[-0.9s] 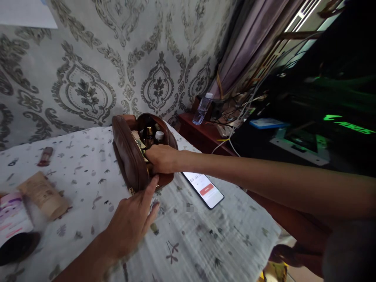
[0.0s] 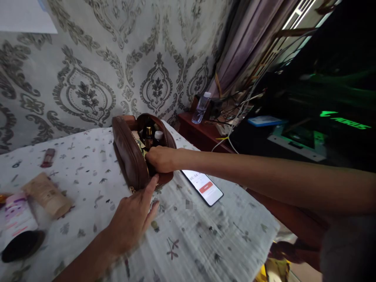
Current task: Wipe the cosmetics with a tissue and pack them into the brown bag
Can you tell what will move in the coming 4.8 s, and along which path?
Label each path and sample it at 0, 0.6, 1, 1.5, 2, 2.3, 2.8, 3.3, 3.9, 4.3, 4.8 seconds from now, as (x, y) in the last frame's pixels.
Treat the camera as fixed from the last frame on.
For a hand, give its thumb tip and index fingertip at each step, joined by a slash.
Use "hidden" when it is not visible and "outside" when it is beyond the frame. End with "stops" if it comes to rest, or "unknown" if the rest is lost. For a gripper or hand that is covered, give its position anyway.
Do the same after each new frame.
gold-capped cosmetic bottle: (149, 135) (149, 135) (149, 135) (149, 135) (149, 136) (149, 136) (148, 137) (149, 132) (156, 141) (156, 154) (155, 155)

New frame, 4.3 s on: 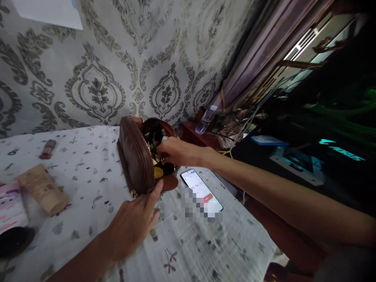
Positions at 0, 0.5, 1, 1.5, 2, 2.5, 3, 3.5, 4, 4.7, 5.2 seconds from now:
left hand: (155, 206)/(163, 181) (154, 206)/(162, 181) (155, 206)/(162, 182) (155, 207)/(163, 182) (154, 207)/(162, 182) (155, 208)/(162, 182) (154, 209)/(161, 181) (153, 209)/(162, 181) (153, 209)/(161, 181) (153, 209)/(162, 182) (148, 191)/(146, 161)
right hand: (166, 158)/(162, 161) (165, 153)/(164, 159) (163, 177)/(162, 180) (164, 174)/(162, 177) (171, 163)/(164, 170) (168, 163)/(164, 165) (168, 166)/(173, 166) (163, 172)/(170, 170) (166, 159)/(166, 160) (167, 163)/(168, 164) (156, 164)/(161, 164)

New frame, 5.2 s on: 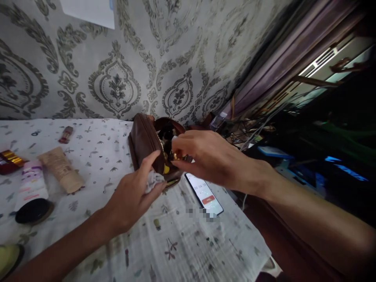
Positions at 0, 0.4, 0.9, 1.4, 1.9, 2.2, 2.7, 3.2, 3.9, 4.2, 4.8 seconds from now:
gold-capped cosmetic bottle: (177, 156) (145, 159) (158, 168) (175, 156) hidden hidden hidden hidden hidden hidden hidden
small pink lip gloss: (66, 135) (66, 135) (66, 135) (66, 135) (66, 135) (66, 135) (66, 135) (66, 135) (66, 135) (66, 135) (57, 122)
crumpled white tissue: (154, 181) (138, 172) (149, 188) (156, 199) (161, 207) (163, 205) (162, 205) (131, 241) outside outside hidden
left hand: (163, 181)/(161, 155) (159, 167)/(159, 167) (170, 177)/(166, 156) (170, 201)/(174, 176) (167, 202)/(172, 177) (167, 203)/(172, 177) (165, 204)/(172, 176) (166, 206)/(171, 176) outside outside (59, 132)/(54, 127)
right hand: (172, 158)/(176, 159) (156, 171)/(155, 152) (186, 162)/(176, 157) (179, 158)/(175, 154) (177, 153)/(171, 154) (176, 151)/(173, 153) (175, 145)/(171, 147) (185, 177)/(178, 170) (139, 227)/(135, 222) outside (49, 274)/(41, 281)

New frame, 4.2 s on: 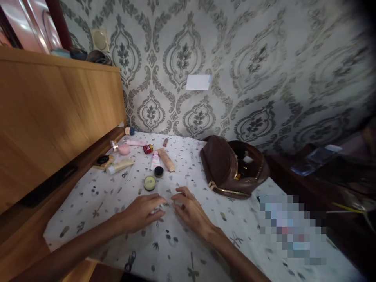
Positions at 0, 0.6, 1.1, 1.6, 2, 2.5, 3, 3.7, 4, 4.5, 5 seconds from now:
small pink lip gloss: (166, 143) (165, 135) (172, 140) (194, 179) (191, 185) (178, 197) (196, 192) (196, 192) (191, 192) (199, 188) (203, 185)
crumpled white tissue: (160, 207) hidden hidden (197, 182) (198, 185) (181, 193) (194, 197) (189, 185) (193, 184) (200, 190) (200, 193)
left hand: (164, 211)/(168, 206) (171, 140)/(168, 137) (175, 142)/(174, 139) (201, 183)/(205, 171) (206, 188)/(201, 179) (196, 182)/(189, 181) (208, 181)/(202, 188) (199, 171)/(194, 179) (199, 169)/(197, 180) (203, 183)/(205, 182) (209, 193)/(205, 197)
right hand: (176, 203)/(170, 201) (171, 197)/(168, 198) (173, 198)/(170, 195) (212, 186)/(199, 176) (211, 191)/(194, 190) (189, 203)/(194, 208) (197, 196)/(198, 196) (200, 193)/(200, 188) (195, 193)/(194, 191) (205, 190)/(200, 189) (214, 187)/(213, 183)

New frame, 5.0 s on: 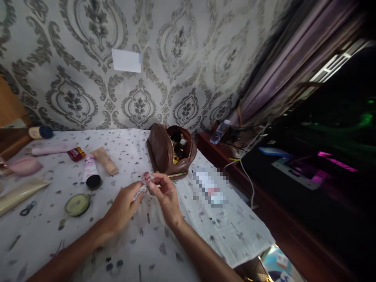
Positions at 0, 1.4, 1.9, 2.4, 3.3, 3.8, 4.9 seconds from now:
small pink lip gloss: (147, 178) (186, 147) hidden hidden hidden hidden hidden
pink and white tube: (90, 167) (90, 167) (90, 167) (90, 167) (90, 167) (91, 160) (121, 226)
crumpled white tissue: (140, 192) (143, 204) (143, 203) (144, 205) (128, 184) hidden hidden
left hand: (147, 189)/(146, 194) (145, 204)/(151, 199) (148, 202)/(152, 199) (148, 203)/(151, 200) (130, 183)/(130, 187) (96, 165)/(87, 158) (120, 196)/(121, 195)
right hand: (149, 182)/(151, 177) (185, 147)/(185, 146) (184, 148)/(184, 151) (187, 167)/(181, 164) (148, 183)/(143, 180) (101, 207)/(95, 208) (112, 198)/(111, 208)

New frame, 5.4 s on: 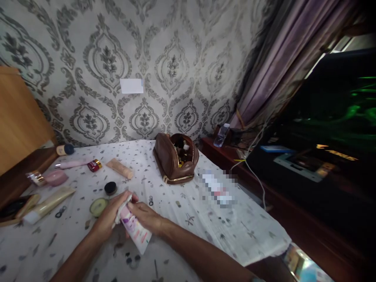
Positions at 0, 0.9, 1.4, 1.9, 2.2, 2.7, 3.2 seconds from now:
pink and white tube: (135, 228) (143, 206) (136, 199) (123, 195) (123, 197) (126, 201) (122, 200)
crumpled white tissue: (122, 211) (137, 203) (123, 200) (101, 196) (98, 193) (119, 192) hidden
left hand: (130, 191)/(135, 199) (146, 204)/(144, 191) (133, 193)/(133, 195) (106, 182)/(109, 189) (102, 183)/(107, 192) (118, 194)/(123, 190) (108, 185)/(112, 193)
right hand: (130, 201)/(123, 224) (143, 185)/(141, 190) (140, 183)/(140, 181) (131, 195)/(138, 191) (126, 201)/(137, 195) (122, 209)/(131, 203) (122, 208)/(131, 202)

